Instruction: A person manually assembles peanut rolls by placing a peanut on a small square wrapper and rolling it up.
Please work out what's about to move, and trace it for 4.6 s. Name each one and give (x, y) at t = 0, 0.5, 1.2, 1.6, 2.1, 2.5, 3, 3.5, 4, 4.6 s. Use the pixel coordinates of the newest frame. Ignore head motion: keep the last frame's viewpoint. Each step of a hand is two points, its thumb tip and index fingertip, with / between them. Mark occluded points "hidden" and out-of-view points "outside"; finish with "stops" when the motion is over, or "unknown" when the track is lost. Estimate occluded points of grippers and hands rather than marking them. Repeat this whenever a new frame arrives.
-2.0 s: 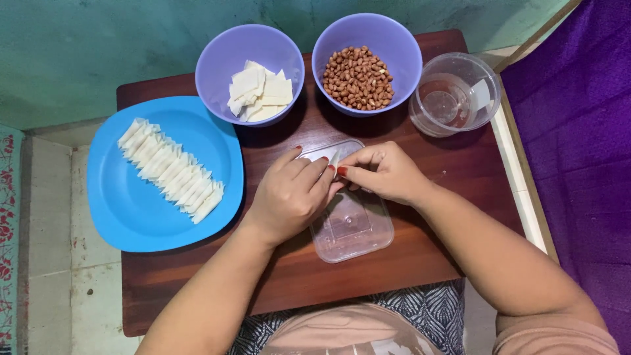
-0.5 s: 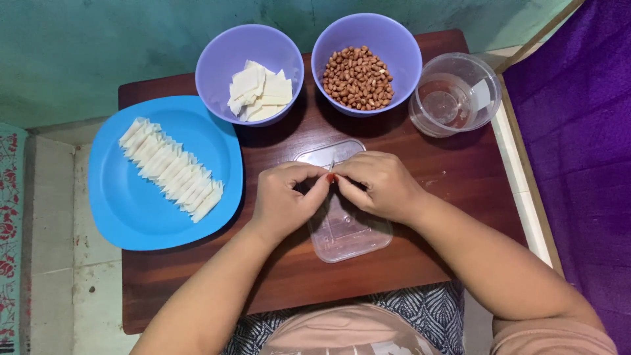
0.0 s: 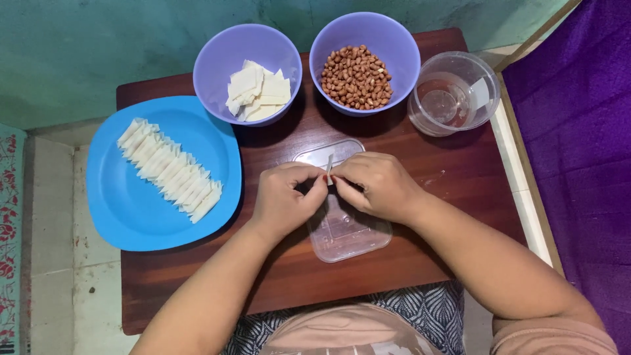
small white square wrapper: (329, 170) (331, 170) (331, 175) (332, 176) (329, 182) (328, 180) (324, 166) (330, 172) (308, 162) (333, 202)
small white square wrapper: (329, 170) (331, 171) (330, 175) (331, 176) (328, 183) (329, 181) (332, 165) (335, 170) (335, 163) (330, 164)
left hand: (325, 176)/(328, 177) (331, 182)/(328, 172) (328, 182)/(331, 172) (326, 182)/(329, 180) (323, 184)/(326, 189) (321, 182)/(324, 184) (314, 169)/(319, 168) (322, 176)/(326, 174) (294, 154)/(296, 154) (322, 188)/(327, 187)
right hand: (336, 177)/(332, 176) (340, 173)/(335, 174) (342, 178)/(338, 179) (340, 180)/(336, 182) (337, 185)/(336, 187) (338, 183)/(337, 185) (350, 167)/(345, 173) (338, 174)/(339, 172) (348, 165)/(348, 166) (336, 196)/(319, 163)

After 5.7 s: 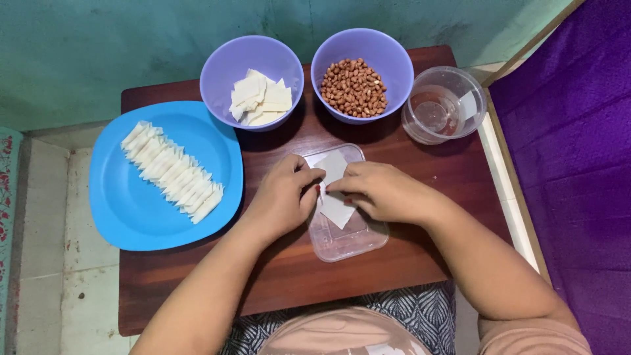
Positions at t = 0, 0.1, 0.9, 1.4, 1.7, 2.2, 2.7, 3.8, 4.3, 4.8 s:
reddish-brown peanut: hidden hidden hidden hidden hidden hidden (369, 102) (339, 216) (339, 217) hidden
left hand: (315, 188)/(322, 175) (319, 198)/(322, 179) (317, 189)/(323, 175) (314, 182)/(322, 168) (309, 177)/(318, 161) (309, 178)/(318, 162) (311, 217)/(317, 210) (334, 226)/(336, 215) (329, 220)/(332, 215) (334, 215)/(331, 212)
right hand: (352, 200)/(334, 191) (350, 199)/(340, 191) (355, 196)/(346, 196) (395, 117)/(381, 104) (366, 82)/(356, 84) (349, 84)/(341, 84) (374, 111)/(373, 107) (347, 214)/(338, 213) stops

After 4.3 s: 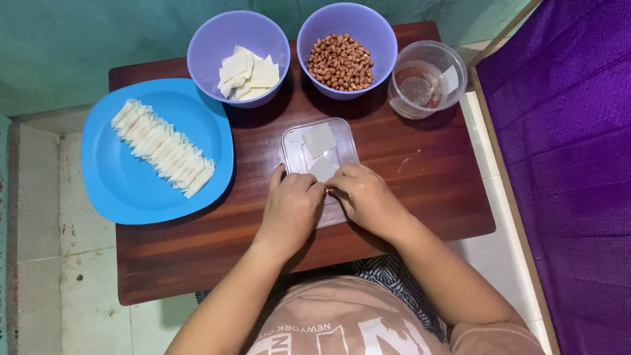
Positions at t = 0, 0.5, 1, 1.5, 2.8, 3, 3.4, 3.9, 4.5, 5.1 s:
right hand: (338, 190)/(327, 187) (335, 189)/(329, 187) (340, 189)/(331, 188) (332, 186)/(333, 187) (341, 184)/(332, 182) (337, 188)/(333, 185) (338, 186)/(331, 181) (340, 182)/(331, 181) (351, 182)/(334, 177) (334, 187)/(334, 184)

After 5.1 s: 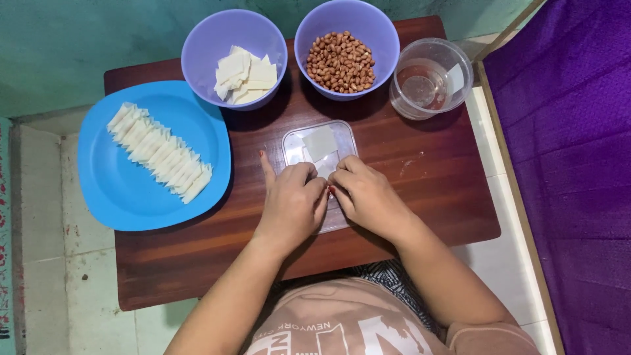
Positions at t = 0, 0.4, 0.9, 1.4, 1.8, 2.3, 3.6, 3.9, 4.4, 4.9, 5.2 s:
small white square wrapper: (326, 177) (328, 182) (325, 180) (327, 180) (326, 180) (324, 179) (327, 180) (327, 198) (316, 218) (284, 217) (229, 207)
left hand: (325, 189)/(323, 185) (322, 188)/(320, 183) (322, 188)/(322, 183) (322, 186)/(319, 181) (322, 185)/(321, 178) (319, 183)/(318, 176) (321, 186)/(320, 187) (320, 210)/(321, 210) (306, 229)/(311, 234) (272, 234)/(272, 225) (224, 214)/(225, 212)
right hand: (334, 190)/(334, 186) (336, 198)/(330, 182) (333, 190)/(330, 183) (334, 190)/(329, 178) (331, 188)/(329, 181) (331, 188)/(326, 177) (351, 174)/(342, 156) (330, 211)/(329, 196) (312, 232)/(310, 221) (281, 232)/(282, 220) (272, 235)/(271, 213)

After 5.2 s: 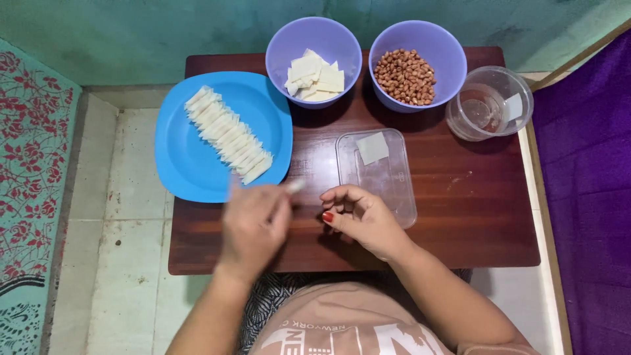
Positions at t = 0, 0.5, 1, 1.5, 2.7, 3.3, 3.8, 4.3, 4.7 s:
small white square wrapper: (294, 186) (253, 172) (252, 175) (337, 206) (344, 222) (250, 173) (257, 171) (254, 173) (259, 170)
left hand: (288, 193)/(290, 191) (247, 171)/(253, 168) (246, 170)/(249, 167) (334, 216)/(342, 209) (337, 236)/(342, 227) (246, 161)/(244, 158) (252, 169)/(254, 166) (239, 164)/(243, 159) (242, 175)/(251, 171)
right hand: (324, 221)/(324, 202) (335, 221)/(333, 207) (333, 226)/(332, 216) (338, 222)/(338, 212) (341, 236)/(340, 218) (345, 236)/(340, 217) (350, 232)/(344, 221) (360, 219)/(350, 211) (404, 178)/(383, 167)

